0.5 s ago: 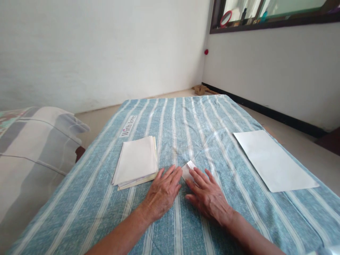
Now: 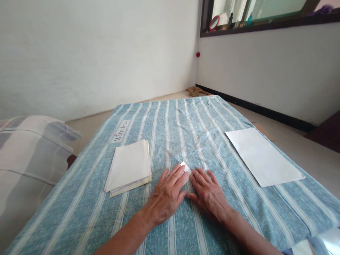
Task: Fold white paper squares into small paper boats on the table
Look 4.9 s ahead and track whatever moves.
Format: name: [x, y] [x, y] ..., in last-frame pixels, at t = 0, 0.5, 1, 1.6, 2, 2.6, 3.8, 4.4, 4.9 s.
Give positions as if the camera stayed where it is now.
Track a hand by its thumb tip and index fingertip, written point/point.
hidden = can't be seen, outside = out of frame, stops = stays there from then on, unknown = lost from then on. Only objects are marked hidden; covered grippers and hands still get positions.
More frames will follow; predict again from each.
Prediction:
small folded white paper: [185, 170] [185, 172] [183, 173] [181, 175] [180, 178] [186, 177] [190, 177] stops
left hand: [180, 189]/[186, 175] [187, 194]/[188, 176] [185, 208]/[190, 180] [176, 193]/[178, 185] [175, 186]/[178, 181] [183, 186]/[185, 175] [182, 182]/[186, 183] [179, 180]/[182, 184] [178, 179]/[181, 184]
right hand: [187, 192]/[188, 176] [189, 191]/[193, 174] [190, 189]/[191, 174] [183, 164]/[182, 161] [182, 166]/[184, 167] [196, 178]/[197, 182] [199, 176]/[196, 178] [200, 172]/[199, 177] [199, 170]/[199, 175]

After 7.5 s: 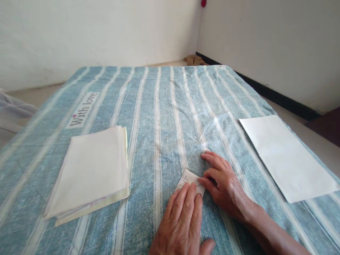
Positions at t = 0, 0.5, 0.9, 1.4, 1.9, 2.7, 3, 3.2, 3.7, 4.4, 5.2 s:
small folded white paper: [191, 183] [190, 183] [191, 184] [191, 186] [191, 185] [193, 191] [194, 193] [197, 193] [186, 190] [181, 186] [182, 176]
left hand: [211, 234]/[201, 198] [206, 232]/[202, 197] [203, 230]/[202, 196] [197, 228]/[197, 196] [196, 230]/[196, 197] [191, 222]/[196, 198] [184, 196]/[192, 193] [188, 190]/[192, 196] [181, 192]/[186, 195] [167, 198]/[176, 188] [172, 184]/[173, 191]
right hand: [202, 176]/[205, 183] [202, 176]/[211, 180] [210, 170]/[213, 172] [200, 177]/[207, 174] [189, 182]/[202, 171] [207, 174]/[208, 172] [210, 190]/[209, 186] [206, 198]/[207, 191] [188, 214]/[193, 196] [190, 196]/[188, 193] [195, 181]/[194, 184]

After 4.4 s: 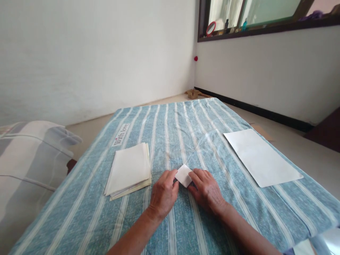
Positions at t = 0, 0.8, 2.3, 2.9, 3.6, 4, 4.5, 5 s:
small folded white paper: [184, 176] [185, 171] [185, 171] [185, 171] [185, 171] [186, 169] stops
left hand: [175, 182]/[181, 176] [178, 175]/[179, 181] [176, 172]/[176, 178] [176, 173]/[175, 178] [176, 172]/[181, 173] [177, 173]/[187, 172] [183, 177]/[190, 175] [182, 178]/[189, 174]
right hand: [190, 183]/[188, 180] [193, 174]/[193, 176] [193, 171]/[195, 174] [193, 171]/[195, 174] [192, 172]/[195, 174] [192, 172]/[195, 174] [195, 172]/[200, 171] [189, 171]/[195, 166]

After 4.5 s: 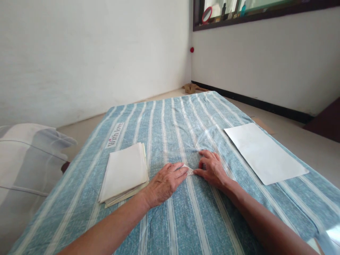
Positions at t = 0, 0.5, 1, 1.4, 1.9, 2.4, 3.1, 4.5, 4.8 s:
small folded white paper: [188, 170] [187, 169] [188, 170] [187, 170] [186, 170] [184, 172] [185, 178] [188, 207] [185, 213]
left hand: [183, 179]/[190, 176] [182, 179]/[189, 175] [180, 182]/[186, 178] [177, 182]/[186, 178] [173, 182]/[184, 179] [173, 183]/[182, 170] [177, 183]/[182, 174] [180, 220]/[174, 201] [190, 232]/[183, 213]
right hand: [195, 171]/[201, 170] [189, 172]/[195, 166] [192, 173]/[196, 167] [197, 172]/[200, 166] [198, 172]/[199, 168] [195, 174]/[194, 170] [194, 181]/[192, 180] [207, 223]/[201, 226] [200, 237]/[191, 243]

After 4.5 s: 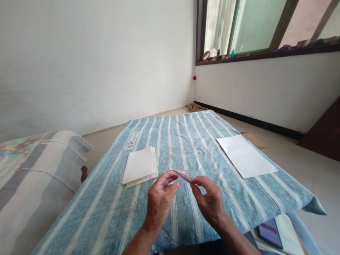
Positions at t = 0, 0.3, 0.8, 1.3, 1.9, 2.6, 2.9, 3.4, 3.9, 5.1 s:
small folded white paper: [184, 176] [182, 177] [182, 179] [183, 181] [182, 183] [181, 186] [181, 187] [182, 194] [182, 197] [180, 201]
left hand: [179, 182]/[176, 174] [184, 186]/[181, 179] [182, 187]/[176, 176] [182, 189]/[177, 178] [179, 188]/[177, 178] [177, 182]/[175, 174] [178, 187]/[176, 176] [177, 197]/[178, 185] [181, 208]/[182, 196] [179, 192]/[172, 180]
right hand: [194, 184]/[191, 186] [190, 190]/[184, 191] [185, 194]/[181, 196] [183, 196]/[182, 197] [183, 196]/[185, 194] [183, 203]/[182, 191] [183, 205]/[181, 196] [185, 207]/[180, 200] [189, 208]/[182, 203] [198, 215]/[188, 201]

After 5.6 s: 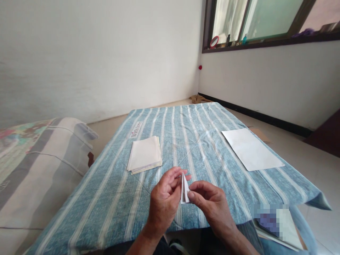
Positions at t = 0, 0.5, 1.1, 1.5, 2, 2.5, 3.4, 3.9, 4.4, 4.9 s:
small folded white paper: [184, 190] [185, 190] [189, 200] [199, 212] [202, 210] [199, 204] [197, 203] [196, 199] [194, 200] [194, 200]
left hand: [189, 183]/[181, 170] [185, 186]/[184, 174] [183, 192]/[191, 182] [185, 197]/[193, 192] [196, 209]/[198, 199] [194, 201]/[195, 191] [191, 199]/[190, 188] [199, 204]/[192, 185] [193, 198]/[190, 190] [193, 199]/[192, 192]
right hand: [189, 194]/[188, 192] [185, 196]/[188, 190] [190, 201]/[197, 199] [198, 206]/[203, 205] [202, 200]/[204, 205] [207, 200]/[207, 205] [204, 204]/[203, 197] [203, 197]/[203, 190] [197, 201]/[197, 196] [199, 199]/[199, 197]

